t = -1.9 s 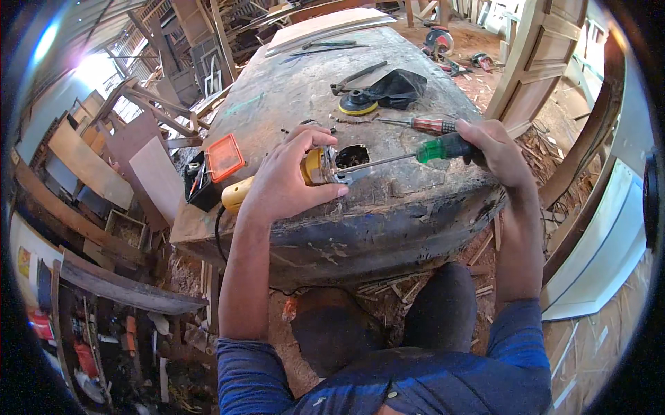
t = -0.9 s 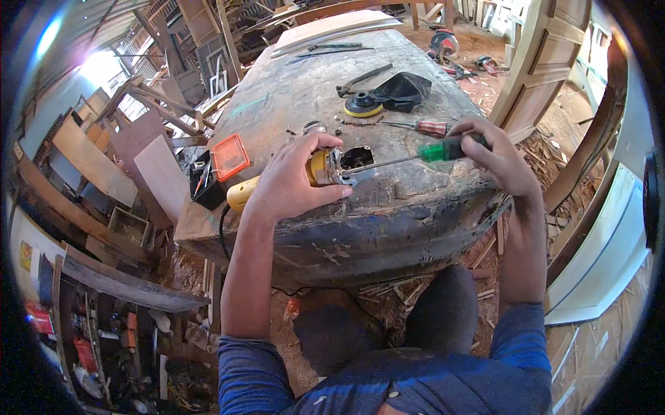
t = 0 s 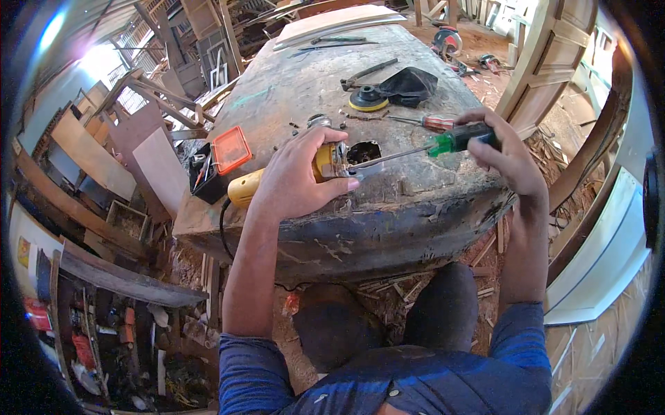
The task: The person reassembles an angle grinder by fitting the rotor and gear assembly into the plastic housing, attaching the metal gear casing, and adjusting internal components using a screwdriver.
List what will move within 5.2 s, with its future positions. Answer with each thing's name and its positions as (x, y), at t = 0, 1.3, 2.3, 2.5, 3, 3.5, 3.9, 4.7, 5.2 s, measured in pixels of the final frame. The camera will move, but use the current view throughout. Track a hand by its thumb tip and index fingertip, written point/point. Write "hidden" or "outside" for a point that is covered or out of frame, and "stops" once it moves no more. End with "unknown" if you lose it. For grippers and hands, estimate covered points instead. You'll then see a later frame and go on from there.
yellow angle grinder: (321, 163) (320, 163) (322, 163) (322, 159) (325, 157) (326, 157) (323, 160) (334, 160) (273, 179)
left hand: (352, 184)/(338, 138) (350, 182)/(339, 137) (349, 182)/(341, 139) (352, 180)/(344, 137) (355, 178)/(345, 135) (353, 174)/(344, 126) (352, 178)/(342, 122) (352, 175)/(344, 119) (357, 175)/(347, 118)
right hand: (469, 135)/(460, 132) (465, 147)/(462, 141) (454, 169)/(454, 151) (454, 157)/(457, 155) (442, 163)/(449, 163) (437, 158)/(441, 146) (433, 166)/(440, 143) (437, 165)/(447, 142) (437, 160)/(451, 153)

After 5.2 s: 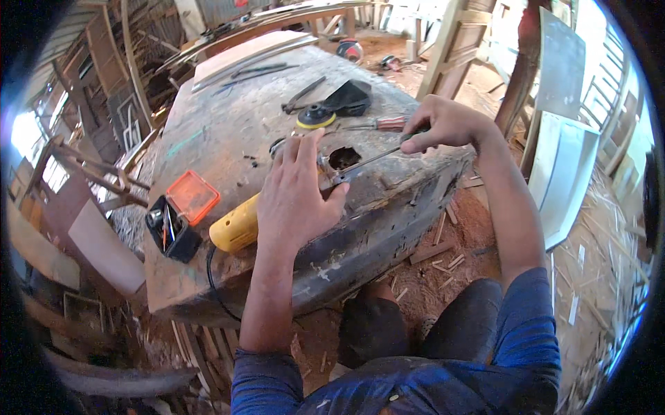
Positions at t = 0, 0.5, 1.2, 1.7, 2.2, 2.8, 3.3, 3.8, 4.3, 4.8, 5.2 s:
yellow angle grinder: (253, 215) (308, 175) (317, 188) (315, 180) stops
green and black handled screwdriver: (403, 143) (426, 147) (438, 127) (422, 119) (417, 124) (411, 126) (412, 126) (412, 126) (411, 126) (401, 138) (386, 119)
small metal screw: hidden hidden hidden hidden hidden (345, 110) (348, 111) (348, 110) (348, 119) (335, 147) (323, 155)
left hand: (339, 185)/(320, 133) (332, 185)/(308, 134) (327, 201)/(316, 163) (308, 136)/(307, 131) (296, 133)/(299, 126) (337, 112)/(333, 107) (342, 115)/(334, 108) (342, 113)/(332, 106) (343, 118)/(335, 112) (333, 150)/(332, 143) (321, 159)/(318, 153)
right hand: (405, 151)/(410, 144) (426, 167)/(430, 151) (437, 140)/(440, 133) (414, 125)/(422, 123) (415, 129)/(422, 125) (411, 135)/(418, 124) (409, 137)/(417, 125) (409, 136)/(417, 124) (409, 138)/(419, 122) (403, 150)/(404, 124) (400, 119)/(404, 101)

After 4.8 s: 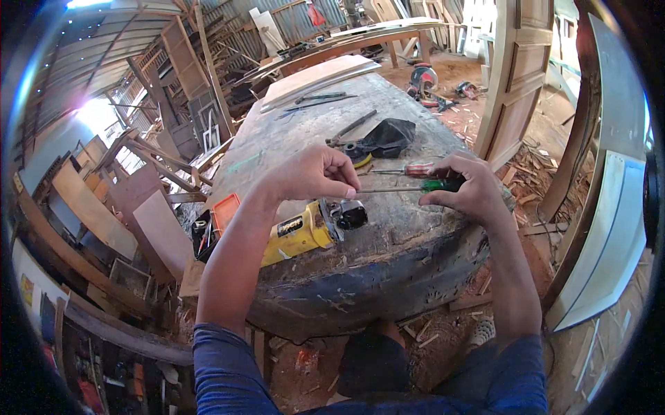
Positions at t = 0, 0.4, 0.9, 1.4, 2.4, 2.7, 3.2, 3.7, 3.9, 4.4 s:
green and black handled screwdriver: (426, 187) (410, 165) (411, 169) (411, 169) (406, 173) (406, 175) (409, 179) (412, 180) (409, 181) (404, 173)
small metal screw: (355, 192) (343, 199) (343, 201) (343, 202) (343, 204) (347, 199) hidden hidden hidden hidden
left hand: (351, 196)/(354, 187) (339, 203)/(338, 196) (339, 205)/(339, 199) (339, 206)/(338, 199) (338, 205)/(342, 199) (343, 203)/(346, 200) (347, 203)/(348, 202) stops
right hand: (425, 201)/(434, 171) (422, 167)/(434, 144) (425, 155)/(438, 145) (425, 158)/(439, 145) (428, 170)/(432, 151) (427, 169)/(429, 156) (446, 160)/(440, 158) (451, 157)/(449, 167) (453, 148)/(447, 155) (452, 137)/(450, 168)

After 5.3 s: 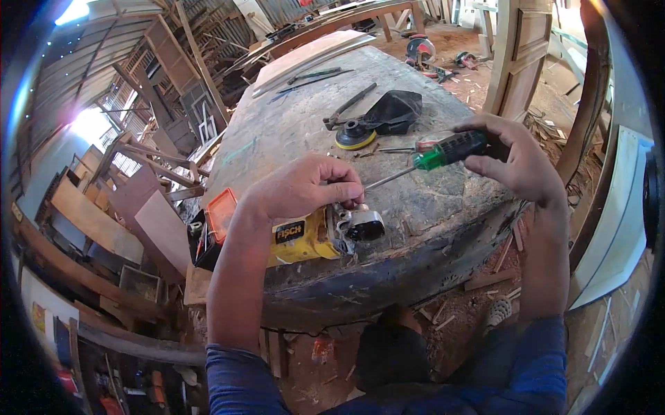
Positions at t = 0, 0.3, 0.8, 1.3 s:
left hand: (359, 192)/(357, 200) (362, 198)/(360, 199) (368, 190)/(365, 198) (354, 153)/(362, 169)
right hand: (470, 130)/(467, 155) (462, 152)/(465, 160) (465, 133)/(465, 152) (455, 141)/(451, 143)

